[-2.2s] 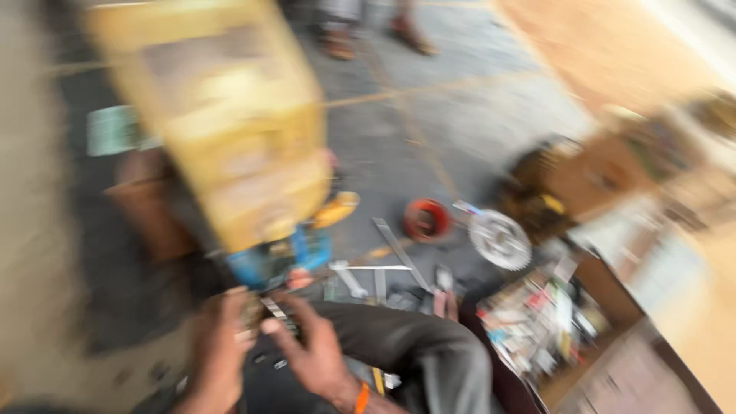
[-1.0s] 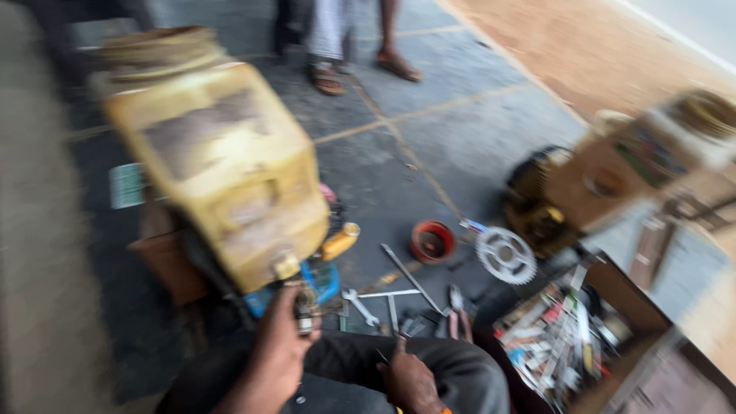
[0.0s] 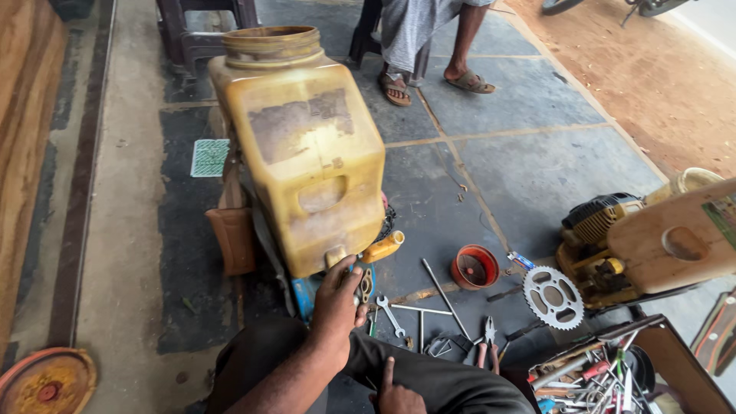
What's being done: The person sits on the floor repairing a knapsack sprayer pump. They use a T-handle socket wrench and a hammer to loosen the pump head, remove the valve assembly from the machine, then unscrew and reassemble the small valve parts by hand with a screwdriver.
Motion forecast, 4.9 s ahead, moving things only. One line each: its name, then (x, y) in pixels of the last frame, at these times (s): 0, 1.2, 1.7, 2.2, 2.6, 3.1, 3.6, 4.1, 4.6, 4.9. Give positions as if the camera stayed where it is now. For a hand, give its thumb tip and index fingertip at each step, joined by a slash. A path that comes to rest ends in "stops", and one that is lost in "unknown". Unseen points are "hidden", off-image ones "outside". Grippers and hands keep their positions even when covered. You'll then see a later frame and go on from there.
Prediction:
brass valve assembly: (363, 287) (345, 305) (334, 322) (334, 318) (337, 321) (334, 315) (336, 317) (336, 319) (335, 322) (329, 321)
green-handled screwdriver: (373, 386) (383, 351) (408, 337) (374, 353) (370, 355) (362, 356) (371, 362) (366, 364) stops
left hand: (359, 273)/(360, 262) (315, 265)/(371, 304) (326, 272)/(338, 309) (341, 291)/(343, 311) (346, 293)/(344, 317) (339, 291)/(343, 310) (343, 295)/(343, 313) (342, 294)/(342, 313) (355, 302)/(340, 317) (355, 301)/(336, 316)
right hand: (371, 401)/(394, 357) (378, 355)/(373, 359) (405, 346)/(389, 332) (365, 361)/(364, 360) (363, 361)/(359, 358) (353, 357)/(354, 345) stops

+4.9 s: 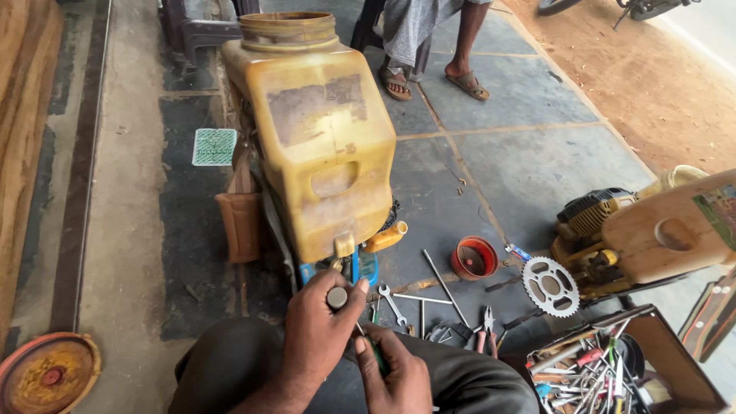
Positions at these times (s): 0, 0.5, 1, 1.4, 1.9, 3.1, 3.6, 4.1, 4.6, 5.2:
brass valve assembly: (340, 302) (344, 313) (339, 297) (337, 296) (343, 298) (333, 320) (329, 323) (340, 324) (341, 326) (340, 321)
green-handled screwdriver: (374, 348) (369, 359) (361, 336) (358, 337) (362, 337) (360, 338) (359, 342) (372, 343) (363, 345) (374, 337)
left hand: (365, 283)/(347, 298) (356, 283)/(344, 309) (355, 276)/(347, 289) (352, 274)/(341, 301) (361, 289)/(350, 295) (327, 268)/(346, 305) (329, 277)/(344, 302) (339, 276)/(355, 311) (343, 276)/(355, 308) (332, 270)/(344, 297)
right hand: (362, 342)/(364, 326) (355, 353)/(358, 343) (358, 340)/(356, 339) (355, 339)/(355, 336) (362, 341)/(359, 332) (350, 343)/(355, 330) (341, 342)/(349, 336) (354, 346)/(363, 335) (350, 345)/(354, 348) (370, 340)/(371, 341)

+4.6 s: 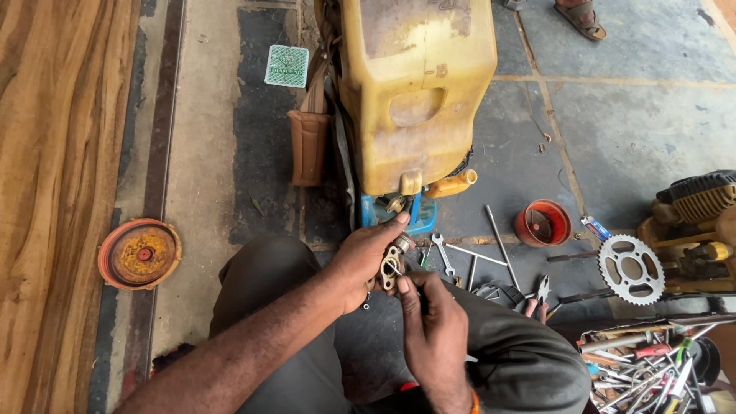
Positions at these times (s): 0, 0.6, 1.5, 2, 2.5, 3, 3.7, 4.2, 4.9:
brass valve assembly: (392, 263) (392, 257) (392, 253) (383, 249) (347, 248) (357, 254) (368, 259) (361, 251) (369, 254)
green-handled screwdriver: (412, 285) (423, 280) (405, 275) (414, 287) (378, 281) (386, 287) stops
left hand: (403, 215)/(408, 249) (392, 207)/(400, 236) (407, 226)/(403, 236) (393, 225)/(395, 228) (360, 225)/(359, 227) (376, 234)/(375, 238) (388, 236)/(389, 243) (371, 225)/(373, 234) (380, 227)/(383, 234)
right hand: (400, 282)/(402, 286) (419, 282)/(419, 284) (402, 276)/(404, 273) (396, 277)/(399, 273) (355, 271)/(366, 257) (362, 280)/(366, 266) (369, 287)/(371, 275) (534, 228)/(529, 212) (384, 288)/(380, 284)

